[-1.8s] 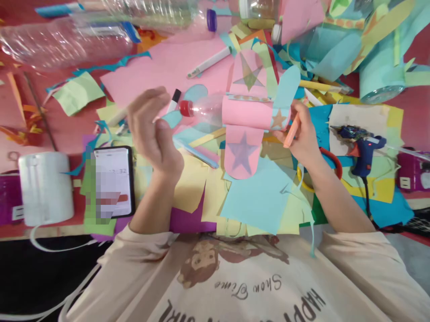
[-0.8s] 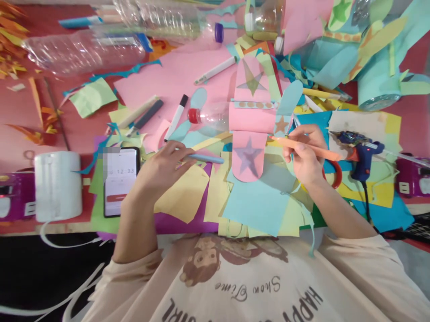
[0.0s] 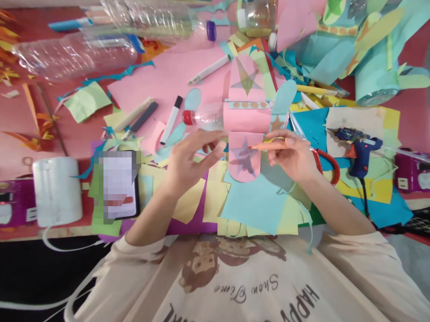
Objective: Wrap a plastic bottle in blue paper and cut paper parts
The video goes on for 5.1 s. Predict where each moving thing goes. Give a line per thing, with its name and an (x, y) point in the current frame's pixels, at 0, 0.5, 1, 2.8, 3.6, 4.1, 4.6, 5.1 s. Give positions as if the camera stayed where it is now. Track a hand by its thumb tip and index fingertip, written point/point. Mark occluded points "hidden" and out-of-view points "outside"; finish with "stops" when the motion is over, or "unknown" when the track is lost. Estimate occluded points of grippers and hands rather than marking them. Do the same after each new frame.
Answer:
pink paper-wrapped bottle airplane: (244, 117) (244, 117) (244, 117) hidden (258, 42) stops
orange marker: (275, 146) (268, 148) (252, 162) stops
large light blue paper sheet: hidden hidden (188, 141) (188, 141) (188, 141) (221, 120) (224, 118) (265, 114)
left hand: (222, 151)/(226, 139) (238, 153)/(228, 152) (241, 166)/(244, 159) (241, 158)/(246, 159) (222, 142)/(228, 133) (219, 140)/(222, 127) (216, 141)/(219, 125) (213, 154)/(216, 127)
right hand: (281, 139)/(268, 139) (273, 145)/(266, 147) (260, 161)/(252, 161) unknown

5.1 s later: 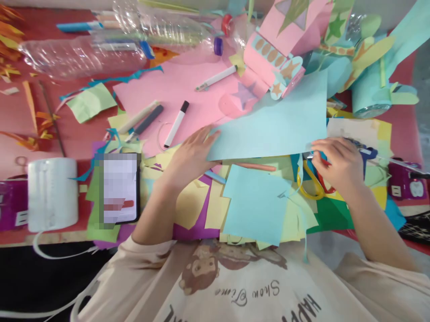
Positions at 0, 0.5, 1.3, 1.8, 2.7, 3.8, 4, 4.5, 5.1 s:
orange marker: (256, 166) (259, 168) (194, 142) (171, 124) stops
large light blue paper sheet: (275, 123) (270, 134) (275, 135) (272, 138) (258, 169) (250, 158) (250, 157) (249, 153) (248, 162)
light blue pen: (215, 176) (215, 176) (215, 176) (198, 163) (167, 149) stops
left hand: (217, 158)/(221, 132) (241, 166)/(249, 165) (186, 144)/(185, 136) (193, 166)/(194, 161) (221, 187)/(223, 164) (203, 174)/(204, 175) (200, 168)/(202, 165) (235, 184)/(234, 161) (228, 185)/(229, 165)
right hand: (314, 153)/(306, 152) (308, 168)/(300, 167) (320, 174)/(311, 170) (289, 176)/(279, 169) (282, 205)/(273, 200) (270, 193)/(249, 185) (264, 186)/(247, 176) (260, 182)/(249, 168) (262, 184)/(256, 169)

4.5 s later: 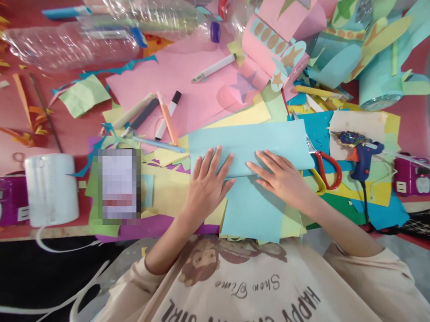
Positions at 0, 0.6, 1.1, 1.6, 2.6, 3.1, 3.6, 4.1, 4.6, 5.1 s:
large light blue paper sheet: (249, 148) (248, 158) (249, 158) (249, 158) (250, 158) (249, 157) (244, 148) stops
left hand: (234, 180)/(233, 156) (227, 181)/(229, 160) (228, 180)/(228, 159) (228, 180)/(229, 158) (229, 180)/(229, 158) (228, 180)/(228, 158) (234, 177)/(247, 169) (215, 190)/(222, 175) (191, 192)/(197, 178) (188, 196)/(191, 179)
right hand: (260, 178)/(249, 163) (262, 180)/(256, 165) (262, 178)/(256, 163) (262, 178)/(257, 163) (269, 194)/(261, 184) (298, 198)/(293, 185) (271, 189)/(268, 175) (288, 184)/(288, 180) (294, 189)/(294, 185) (298, 189)/(291, 180)

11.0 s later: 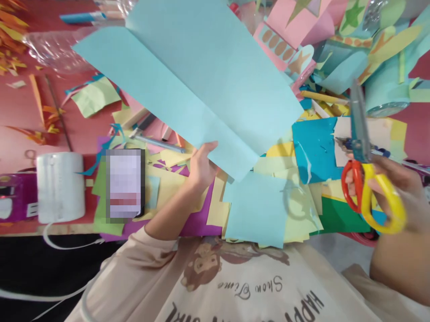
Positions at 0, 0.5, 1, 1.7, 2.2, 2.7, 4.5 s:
large light blue paper sheet: (202, 85) (199, 83) (200, 82) (212, 90) (211, 89) (206, 89) (207, 109)
red and yellow scissors: (364, 165) (336, 178) (307, 191) (296, 188) (295, 188) (292, 188) hidden
left hand: (217, 142)/(212, 135) (212, 140)/(210, 131) (212, 142)/(204, 135) (215, 145)/(212, 131) (216, 146)/(213, 134) (214, 146)/(208, 135) (224, 152)/(223, 139)

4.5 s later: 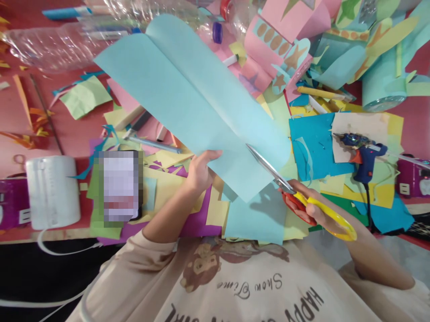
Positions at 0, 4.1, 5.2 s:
large light blue paper sheet: (202, 107) (230, 128) (230, 132)
left hand: (221, 151)/(219, 138) (220, 152)/(224, 140) (205, 135)/(217, 133)

